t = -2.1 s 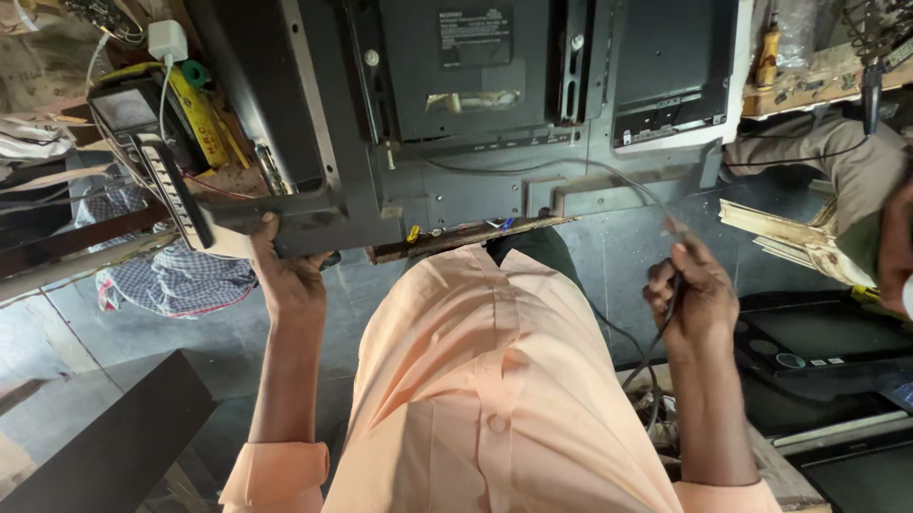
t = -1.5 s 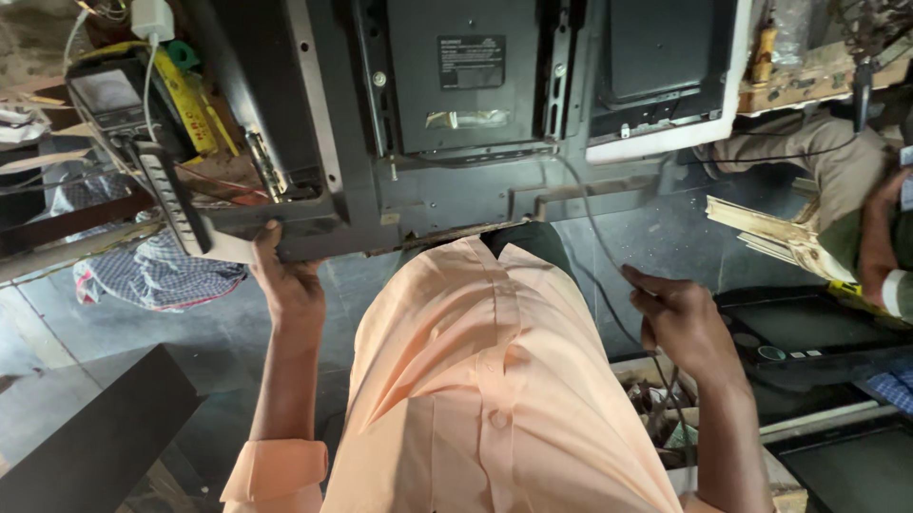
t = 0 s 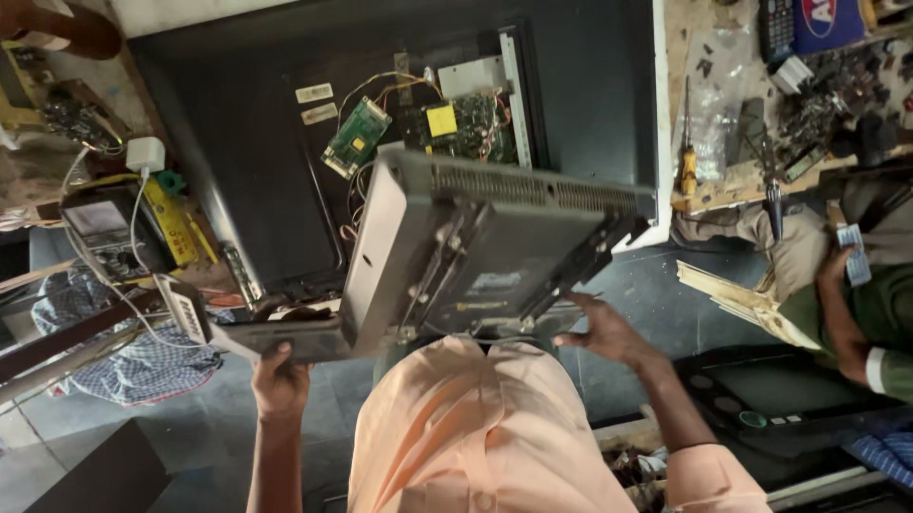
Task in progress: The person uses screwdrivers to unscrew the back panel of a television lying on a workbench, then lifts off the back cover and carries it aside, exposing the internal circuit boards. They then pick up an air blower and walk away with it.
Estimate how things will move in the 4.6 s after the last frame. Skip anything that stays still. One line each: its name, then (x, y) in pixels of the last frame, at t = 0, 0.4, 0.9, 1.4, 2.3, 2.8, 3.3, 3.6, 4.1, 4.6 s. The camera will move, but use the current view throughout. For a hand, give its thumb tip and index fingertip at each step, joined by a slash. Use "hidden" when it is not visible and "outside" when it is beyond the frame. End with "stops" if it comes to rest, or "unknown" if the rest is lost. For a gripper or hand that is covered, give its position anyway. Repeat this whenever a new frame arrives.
dark grey plastic TV back cover: (478, 278) (497, 276) (528, 298) (532, 312) (543, 323) (517, 333) (487, 330) (536, 354) (510, 378) (473, 399)
left hand: (282, 349)/(279, 327) (306, 351)/(299, 323) (323, 342)/(325, 324) (318, 345)/(329, 323) (321, 349)/(334, 329) (316, 358)/(329, 345) (305, 339)/(328, 313) (310, 338)/(351, 314) (292, 333)/(320, 303) (261, 324)/(294, 286)
right hand: (554, 340)/(558, 293) (582, 308)/(584, 297) (642, 319)/(633, 306) (564, 130)/(563, 101) (515, 93)/(502, 78) (524, 96)/(510, 81) (507, 93)/(504, 83) (568, 181)/(557, 185) (572, 334)/(538, 333) (568, 347)/(514, 331)

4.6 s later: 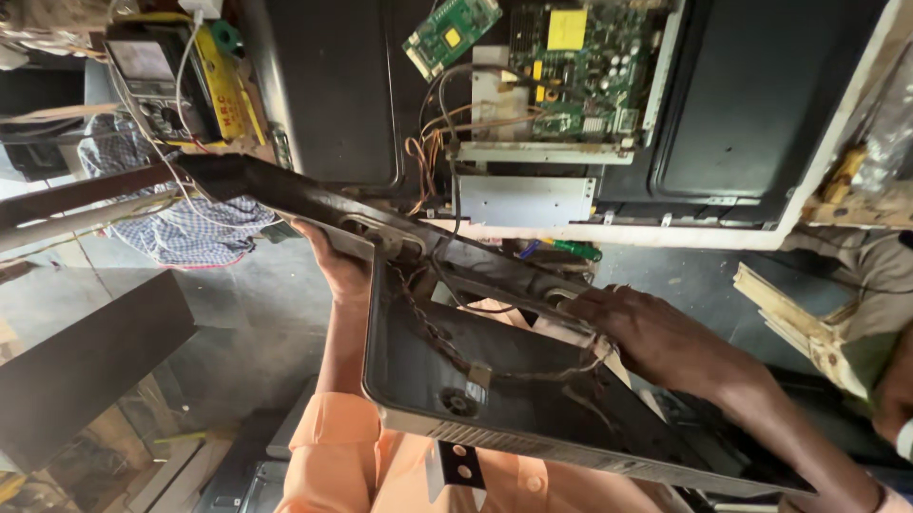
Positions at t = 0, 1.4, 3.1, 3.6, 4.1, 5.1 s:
dark grey plastic TV back cover: (499, 363) (447, 397) hidden hidden (329, 500) outside
black power cord: (458, 235) (547, 235) (617, 362) (493, 352) (482, 477) (352, 392)
left hand: (297, 226)/(338, 192) (256, 291)/(294, 248) unknown
right hand: (620, 340)/(565, 306) (527, 276)/(521, 284) (604, 421)/(594, 395) (434, 389)/(420, 365) outside (326, 448)/(349, 403)

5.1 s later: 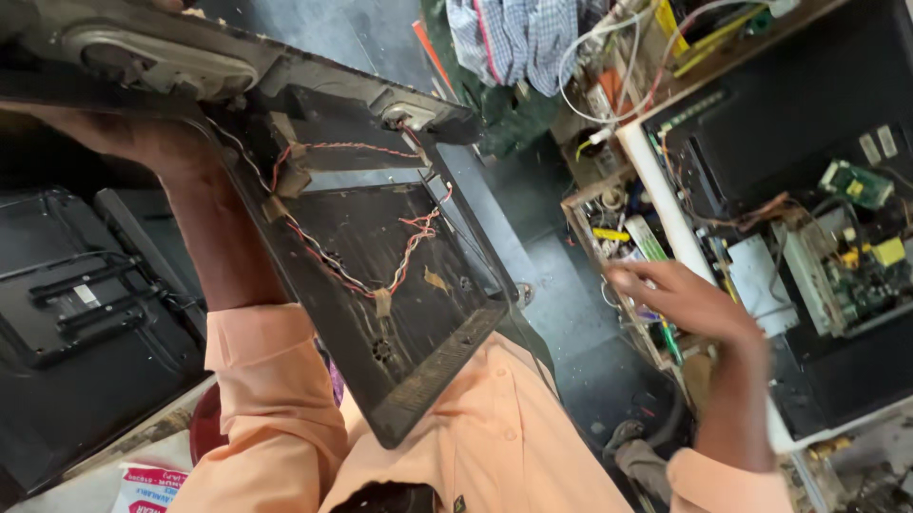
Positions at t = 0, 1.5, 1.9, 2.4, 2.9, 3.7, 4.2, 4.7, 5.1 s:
dark grey plastic TV back cover: (349, 221) (331, 215) (304, 175) (250, 216) (221, 101) outside outside outside outside
black power cord: (599, 264) (640, 308) (596, 287) (551, 274) (535, 195) stops
left hand: (75, 103)/(18, 47) (38, 131)/(50, 44) outside/(22, 120) outside/(2, 161) outside outside outside outside outside
right hand: (618, 277)/(601, 268) (637, 359)/(634, 346) (590, 295)/(597, 305) (525, 263)/(528, 270) (457, 263)/(458, 274) outside outside outside outside

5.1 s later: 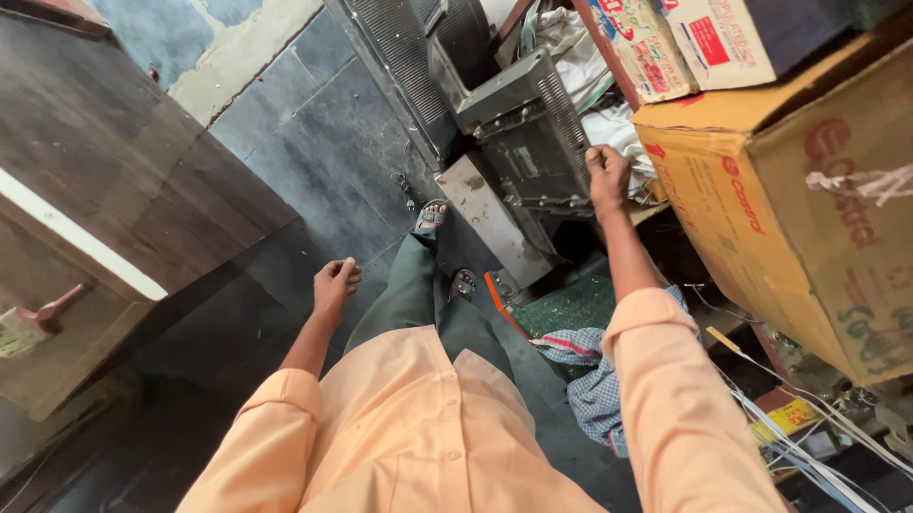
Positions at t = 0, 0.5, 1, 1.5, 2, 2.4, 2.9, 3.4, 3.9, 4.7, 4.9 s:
dark grey plastic TV back cover: (525, 143) (558, 121) (564, 129) (564, 129) (564, 129) (564, 129) (564, 129) (564, 129) hidden hidden hidden
left hand: (358, 244)/(362, 250) (365, 238)/(369, 247) (367, 221)/(369, 230) (607, 289)/(612, 275) outside outside outside outside outside outside outside
right hand: (581, 128)/(581, 142) (623, 98)/(640, 101) (629, 139)/(650, 135) (504, 365)/(505, 358) (503, 482)/(496, 473) outside outside outside outside outside outside

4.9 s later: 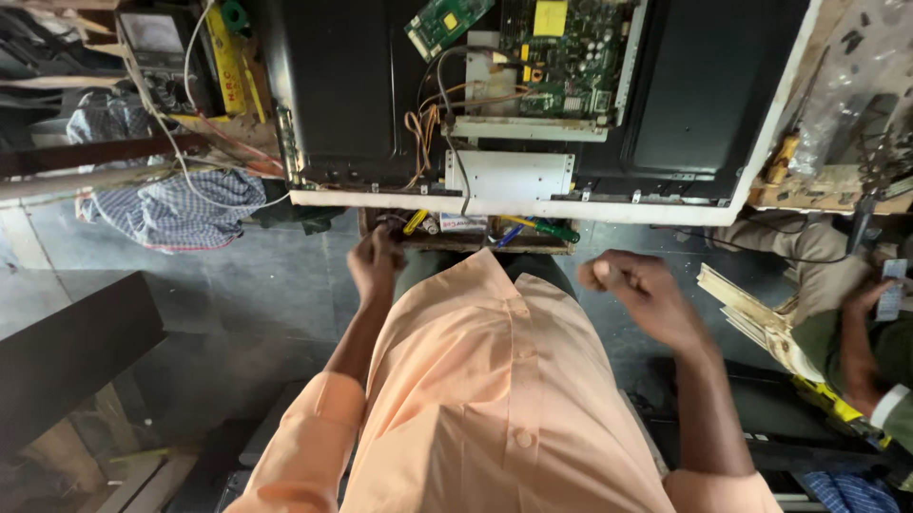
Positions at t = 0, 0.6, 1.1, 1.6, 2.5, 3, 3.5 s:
flat-screen TV with circuit boards: (514, 50) (514, 50) (498, 60) (522, 62) (539, 66) (560, 97) (588, 147)
left hand: (380, 228)/(393, 244) (307, 192)/(312, 198) (292, 82)/(262, 66) (278, 41)/(252, 35) (259, 29)/(263, 50) (263, 72)/(256, 102) (290, 221)/(283, 247)
right hand: (600, 273)/(587, 278) (608, 293)/(598, 293) (780, 50)/(796, 55) (785, 32)/(776, 61) (811, 30)/(785, 44) (834, 119)/(823, 110) (883, 200)/(864, 188)

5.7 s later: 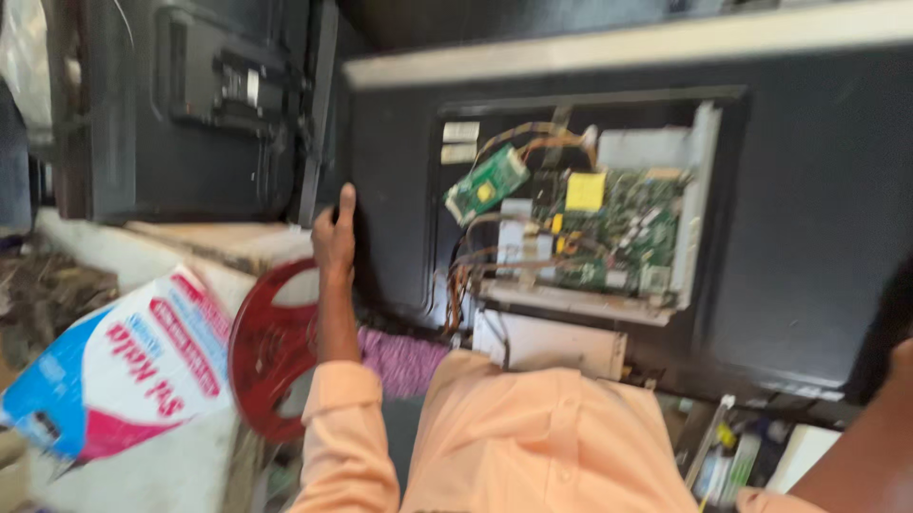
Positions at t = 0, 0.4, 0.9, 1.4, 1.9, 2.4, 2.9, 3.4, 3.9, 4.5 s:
flat-screen TV with circuit boards: (571, 207) (592, 35) outside outside outside outside outside outside outside outside
left hand: (348, 189)/(350, 212) (330, 53)/(330, 94) outside outside outside outside outside outside outside outside

